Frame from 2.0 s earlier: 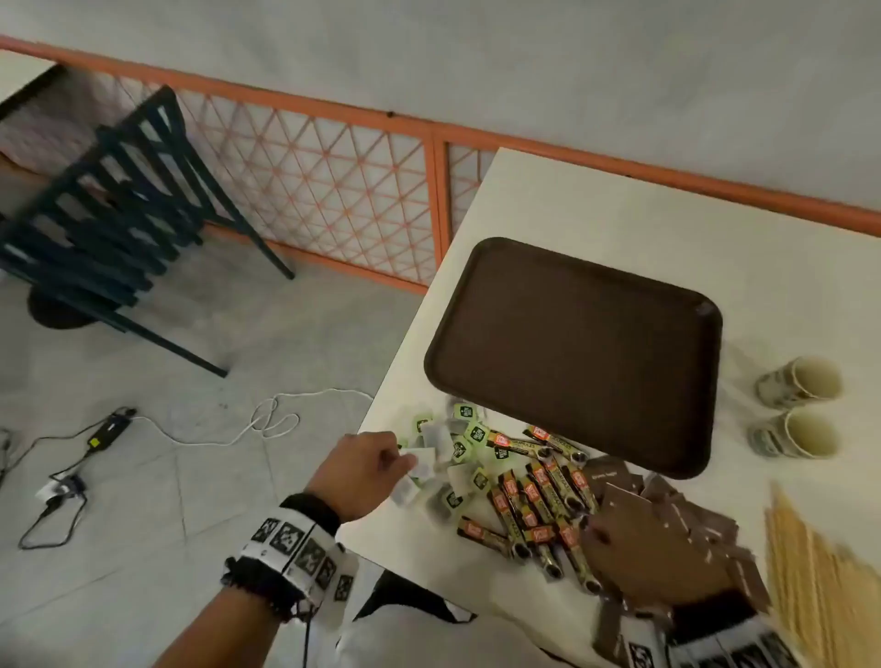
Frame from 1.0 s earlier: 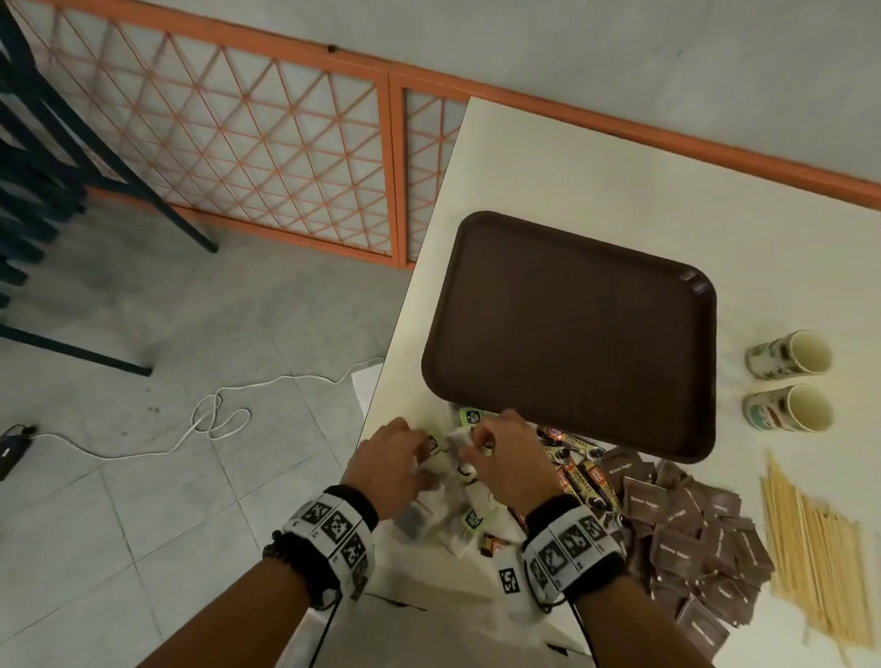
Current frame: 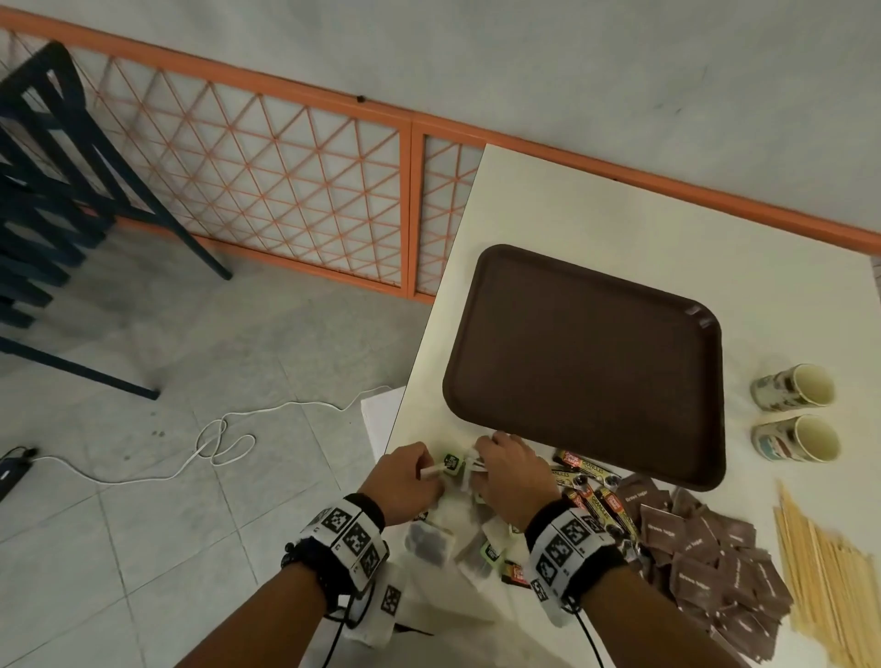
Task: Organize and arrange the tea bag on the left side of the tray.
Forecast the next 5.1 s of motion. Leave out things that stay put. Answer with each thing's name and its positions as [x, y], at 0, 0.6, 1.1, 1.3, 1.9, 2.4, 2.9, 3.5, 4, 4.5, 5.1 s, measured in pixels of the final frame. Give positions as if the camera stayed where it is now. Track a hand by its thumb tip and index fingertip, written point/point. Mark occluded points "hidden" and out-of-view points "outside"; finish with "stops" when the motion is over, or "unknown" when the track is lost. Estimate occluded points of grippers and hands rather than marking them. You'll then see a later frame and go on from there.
white tea bag with green tag: hidden hidden hidden hidden [555, 376] [652, 337] [716, 302] [585, 285] [486, 435] [508, 366] [516, 338]
left hand: [438, 477]/[427, 477] [458, 435]/[478, 428] [480, 407]/[497, 425] [478, 392]/[490, 413] [484, 357]/[468, 402] [494, 354]/[489, 387] [638, 326]/[630, 315] [623, 254]/[602, 268] [491, 438]/[507, 398] [503, 366]/[493, 383] [506, 338]/[509, 346]
right hand: [475, 465]/[475, 450] [537, 451]/[540, 456] [503, 444]/[493, 415] [461, 471]/[473, 439] [566, 392]/[553, 393] [646, 368]/[629, 357] [710, 336]/[694, 320] [534, 415]/[524, 409] [628, 381]/[629, 348] [562, 382]/[551, 382] [538, 335]/[526, 351]

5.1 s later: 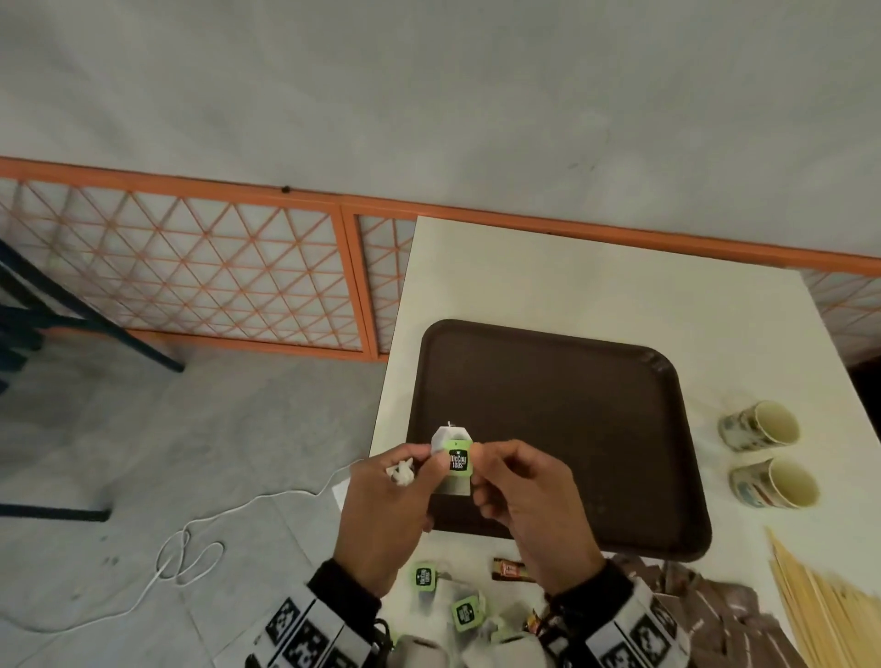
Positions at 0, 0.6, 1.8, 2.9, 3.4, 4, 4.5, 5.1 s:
white tea bag with green tag: [453, 459] [460, 357] [443, 352] stops
white tea bag with green tag: hidden hidden [401, 442] [571, 514] [580, 533] [507, 481] [490, 493] [468, 432]
left hand: [446, 453]/[451, 460] [409, 402]/[413, 413] [389, 413]/[428, 396] [461, 450]/[482, 440] [564, 510]/[566, 512] [488, 454]/[493, 469] [468, 468]/[482, 475] [438, 441]/[444, 445]
right hand: [478, 448]/[469, 464] [464, 356]/[465, 362] [404, 472]/[404, 437] [637, 465]/[604, 429] [659, 465]/[608, 409] [578, 460]/[553, 425] [502, 487]/[512, 449] [477, 426]/[469, 430]

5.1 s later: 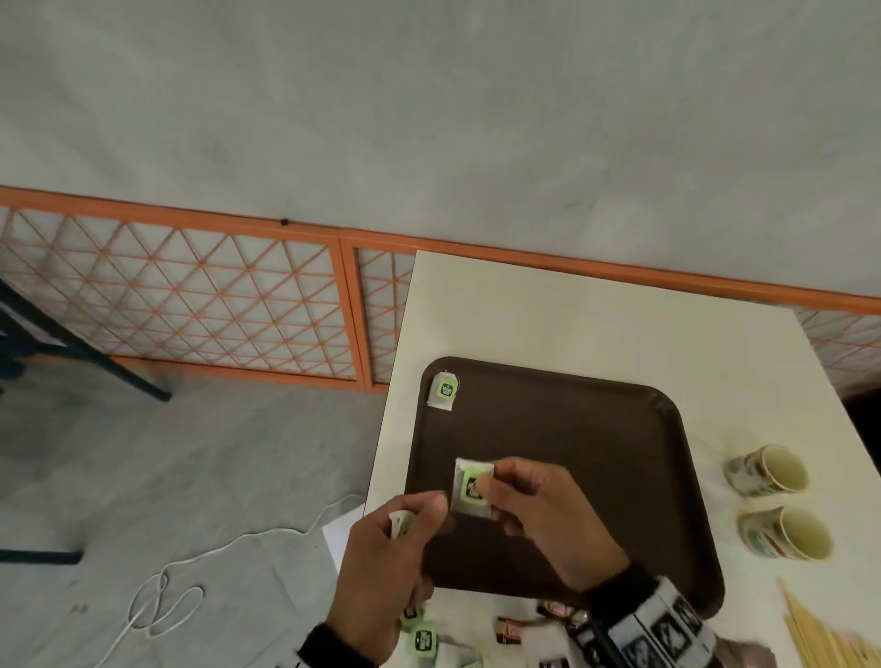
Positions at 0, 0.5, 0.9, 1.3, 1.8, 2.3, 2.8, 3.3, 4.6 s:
white tea bag with green tag: [474, 488] [468, 387] [468, 380] [467, 382] [477, 388] [479, 379] [471, 391] stops
left hand: [442, 499]/[448, 502] [395, 514]/[407, 532] [407, 489]/[418, 501] [395, 497]/[404, 510] [393, 498]/[399, 511] [401, 507]/[404, 520] [388, 514]/[389, 527] [385, 508]/[389, 520] [406, 486]/[426, 512]
right hand: [483, 481]/[474, 485] [468, 388]/[476, 389] [485, 383]/[478, 374] [469, 398]/[464, 389] [475, 403]/[480, 407] [442, 411]/[444, 394] [464, 410]/[464, 399] [466, 404]/[461, 397] [458, 573]/[449, 566]

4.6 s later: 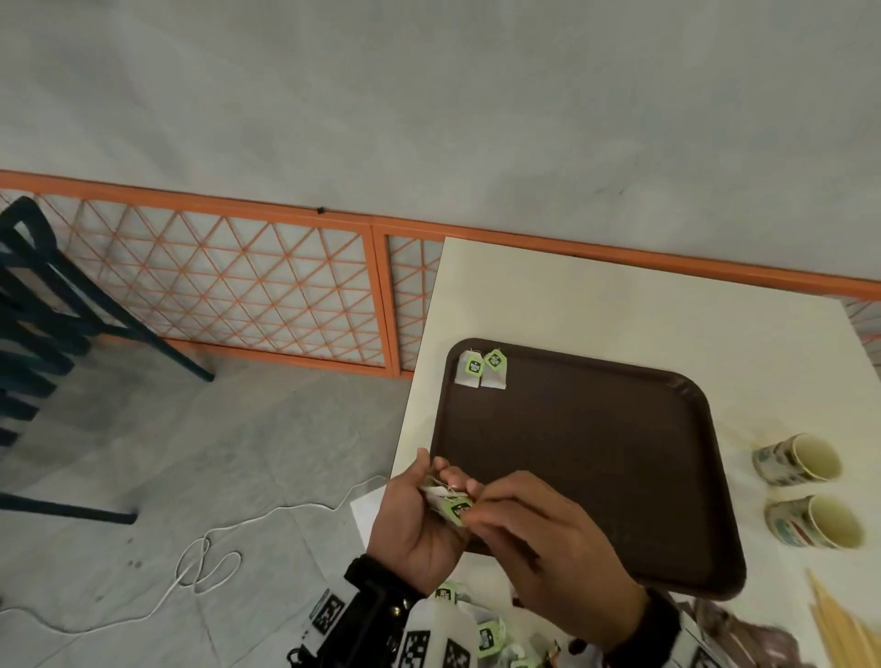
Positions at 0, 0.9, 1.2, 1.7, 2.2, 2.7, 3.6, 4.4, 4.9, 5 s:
white tea bag with green tag: [450, 504] [554, 506] [521, 560] [492, 495] [465, 459] [461, 393] stops
white tea bag with green tag: hidden [509, 599] [461, 625] [446, 596] hidden hidden [392, 510] [495, 535] [502, 527] [503, 540]
left hand: [429, 448]/[446, 470] [517, 485]/[561, 527] [517, 498]/[539, 539] [472, 479]/[485, 496] [452, 454]/[464, 469] [391, 458]/[407, 479] [356, 436]/[413, 452] [485, 515]/[506, 522] [517, 581]/[514, 530] [517, 585]/[517, 527]
right hand: [474, 521]/[466, 514] [577, 499]/[555, 510] [558, 542]/[532, 546] [507, 490]/[496, 485] [459, 470]/[453, 463] [463, 396]/[470, 394] [412, 551]/[396, 538] [513, 530]/[513, 534] [528, 521]/[508, 512] [535, 516]/[512, 519]

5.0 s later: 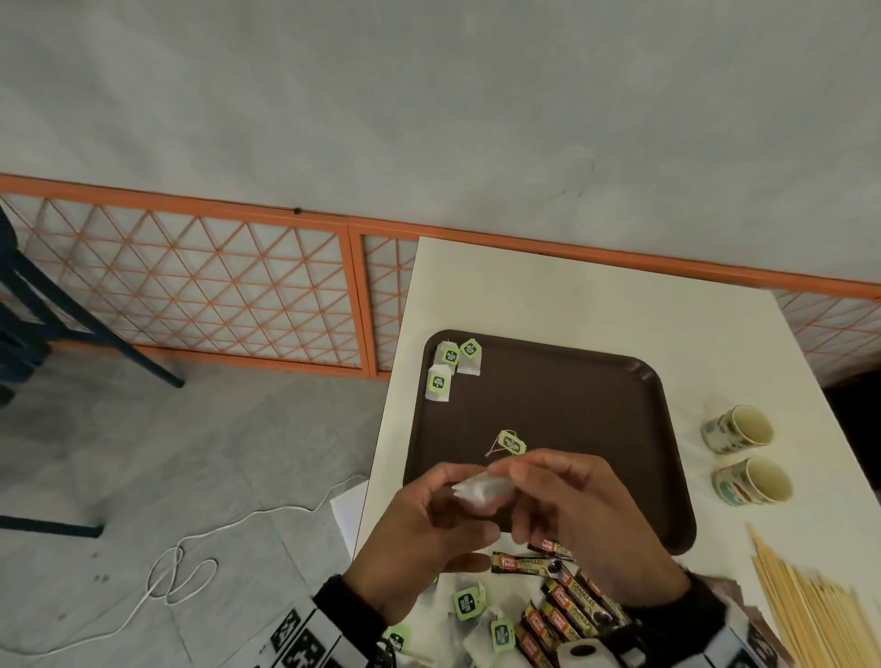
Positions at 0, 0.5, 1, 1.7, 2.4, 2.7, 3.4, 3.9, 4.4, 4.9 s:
white tea bag with green tag: [482, 489] [524, 524] [511, 489] [475, 549] [454, 477] [469, 391] [465, 391] stops
white tea bag with green tag: hidden hidden hidden hidden hidden hidden [467, 608] [467, 608] [453, 584] [504, 551]
white tea bag with green tag: hidden hidden hidden hidden hidden [422, 554] [422, 554] [428, 582] [435, 581] [443, 580]
left hand: [495, 534]/[494, 486] [522, 533]/[538, 505] [479, 484]/[489, 482] [475, 519]/[464, 496] [437, 448]/[424, 445] [398, 472]/[391, 479] [398, 484]/[392, 493] [414, 567]/[426, 553] [443, 604]/[432, 559] [431, 578]/[427, 571]
right hand: [509, 466]/[490, 472] [531, 541]/[518, 486] [505, 495]/[508, 488] [472, 529]/[462, 533] [458, 467]/[454, 472] [471, 388]/[475, 391] [473, 383]/[482, 390] [476, 581]/[473, 575] [451, 608]/[462, 589] [489, 557]/[489, 559]

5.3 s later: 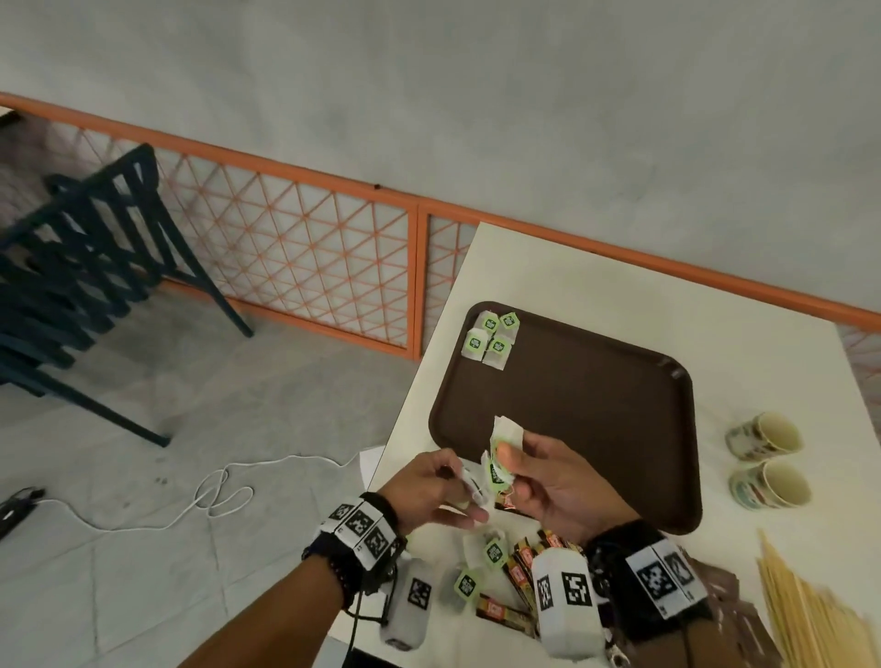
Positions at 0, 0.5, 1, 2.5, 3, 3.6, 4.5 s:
white tea bag with green tag: [504, 449] [494, 419] [509, 385] [469, 368] stops
white tea bag with green tag: [474, 486] [471, 456] [460, 437] [396, 421] [402, 418] [424, 394] [543, 464]
left hand: [468, 498]/[468, 478] [462, 407]/[501, 439] [475, 432]/[477, 422] [404, 416]/[412, 415] [414, 413]/[420, 411] [428, 395]/[433, 391] [547, 462]/[531, 482]
right hand: [498, 449]/[489, 449] [488, 412]/[478, 424] [519, 378]/[497, 387] [472, 367]/[476, 372] [470, 365]/[475, 370] [471, 359]/[472, 370] [568, 407]/[559, 419]

